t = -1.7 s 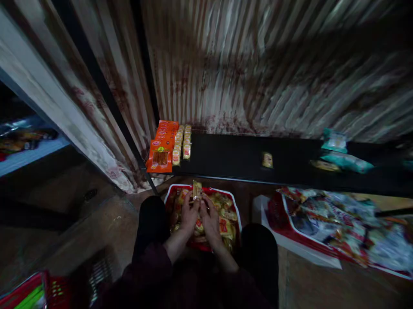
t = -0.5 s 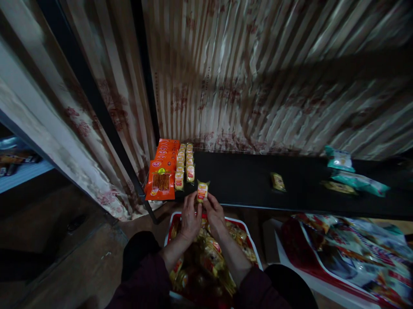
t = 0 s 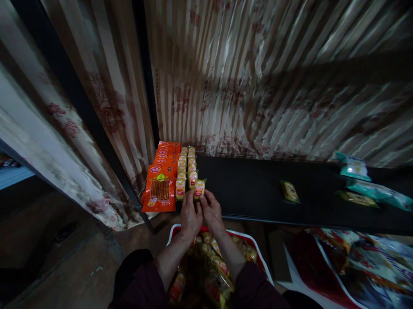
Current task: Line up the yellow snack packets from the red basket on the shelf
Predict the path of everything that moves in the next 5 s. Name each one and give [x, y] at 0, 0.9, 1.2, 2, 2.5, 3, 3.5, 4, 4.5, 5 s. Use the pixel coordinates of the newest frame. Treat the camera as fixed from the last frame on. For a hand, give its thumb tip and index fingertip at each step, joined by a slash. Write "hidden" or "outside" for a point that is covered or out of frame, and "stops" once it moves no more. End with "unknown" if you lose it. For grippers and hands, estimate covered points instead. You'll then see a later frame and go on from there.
yellow snack packet: [199, 188] [193, 187] [193, 188] [192, 186] [192, 186] [192, 185] [191, 185] [190, 190] stops
left hand: [196, 205]/[196, 191] [193, 208]/[193, 191] [193, 207]/[194, 191] [194, 209]/[196, 191] [194, 211]/[195, 190] [194, 212]/[194, 192] [195, 213]/[196, 191] [200, 214]/[202, 197] [209, 240]/[214, 227] [221, 301]/[217, 268]
right hand: [200, 196]/[200, 191] [198, 195]/[196, 190] [198, 196]/[195, 190] [196, 192]/[196, 185] [196, 192]/[196, 184] [197, 184]/[197, 179] [200, 186]/[199, 181] [203, 199]/[200, 193] [215, 226]/[207, 220] [225, 275]/[215, 261]

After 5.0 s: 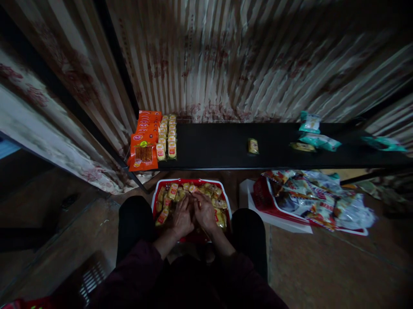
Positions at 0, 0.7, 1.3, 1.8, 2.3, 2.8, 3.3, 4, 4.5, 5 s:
yellow snack packet: hidden [195, 194] [193, 192] [192, 190] [195, 189] [197, 190] [197, 188] [196, 190] [200, 188] [199, 185]
left hand: [194, 217]/[193, 201] [190, 217]/[192, 202] [194, 209]/[193, 197] [193, 205]/[193, 193] [193, 200]/[194, 191] [192, 201]/[193, 191] [193, 200]/[195, 189] [194, 199]/[195, 192] [198, 197]/[199, 191] [198, 194]/[200, 188]
right hand: [196, 202]/[190, 196] [203, 203]/[197, 195] [199, 197]/[197, 191] [197, 196]/[197, 189] [197, 197]/[199, 189] [200, 198]/[202, 188] [201, 197]/[203, 186] [200, 197]/[199, 192] [205, 197]/[203, 190] [202, 193]/[202, 185]

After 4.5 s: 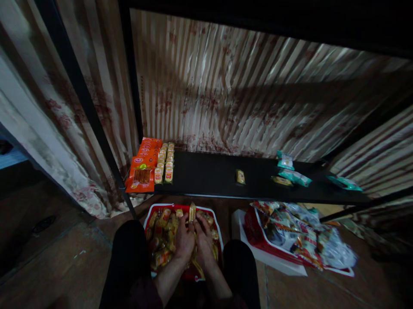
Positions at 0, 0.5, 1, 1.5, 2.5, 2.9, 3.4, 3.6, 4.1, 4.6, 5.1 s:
yellow snack packet: [192, 213] [191, 209] [189, 211] [191, 209] [188, 203] [179, 193] [172, 179] [171, 177] stops
left hand: [190, 223]/[191, 217] [190, 218]/[192, 212] [189, 219]/[189, 216] [191, 216]/[189, 213] [182, 219]/[186, 210] [175, 207]/[177, 198] [169, 193]/[170, 182] [167, 191]/[169, 180] [167, 188]/[170, 178] stops
right hand: [196, 221]/[195, 215] [194, 217]/[194, 210] [197, 221]/[194, 211] [197, 220]/[193, 213] [189, 211]/[187, 205] [181, 200]/[181, 195] [174, 186]/[175, 180] [173, 184]/[173, 178] stops

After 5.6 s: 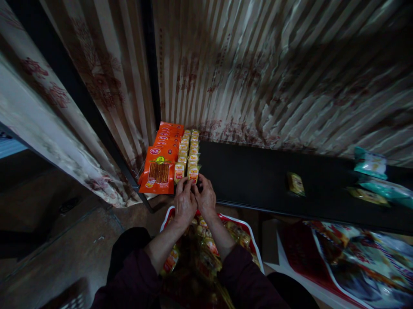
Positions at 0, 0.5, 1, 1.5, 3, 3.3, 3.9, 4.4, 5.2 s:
left hand: [189, 191]/[195, 180] [189, 190]/[194, 180] [189, 194]/[195, 182] [189, 193]/[195, 183] [201, 209]/[211, 208] [210, 234]/[218, 231] [207, 276]/[216, 262] [211, 262]/[213, 250] [211, 250]/[214, 243]
right hand: [196, 184]/[198, 175] [196, 184]/[198, 175] [197, 185]/[198, 176] [197, 186]/[198, 177] [209, 206]/[207, 192] [220, 235]/[213, 221] [221, 274]/[217, 258] [220, 269]/[218, 252] [232, 248]/[234, 241]

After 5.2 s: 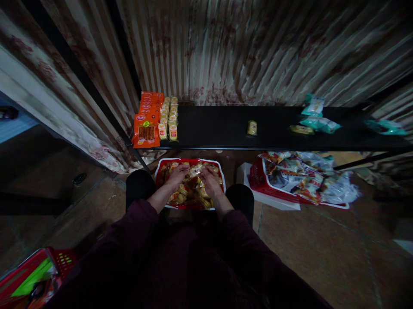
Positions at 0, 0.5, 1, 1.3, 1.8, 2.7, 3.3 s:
left hand: [188, 172]/[190, 168] [193, 175]/[195, 172] [195, 175]/[196, 170] [192, 179]/[192, 167] stops

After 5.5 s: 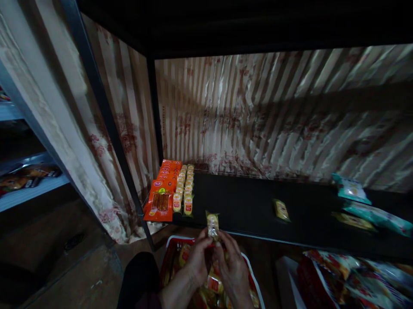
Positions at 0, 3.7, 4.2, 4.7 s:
yellow snack packet: [212, 225] [198, 169] stops
left hand: [214, 239]/[213, 228] [201, 172]/[202, 173] [205, 174]/[207, 174] unknown
right hand: [218, 242]/[216, 231] [200, 175]/[200, 171] unknown

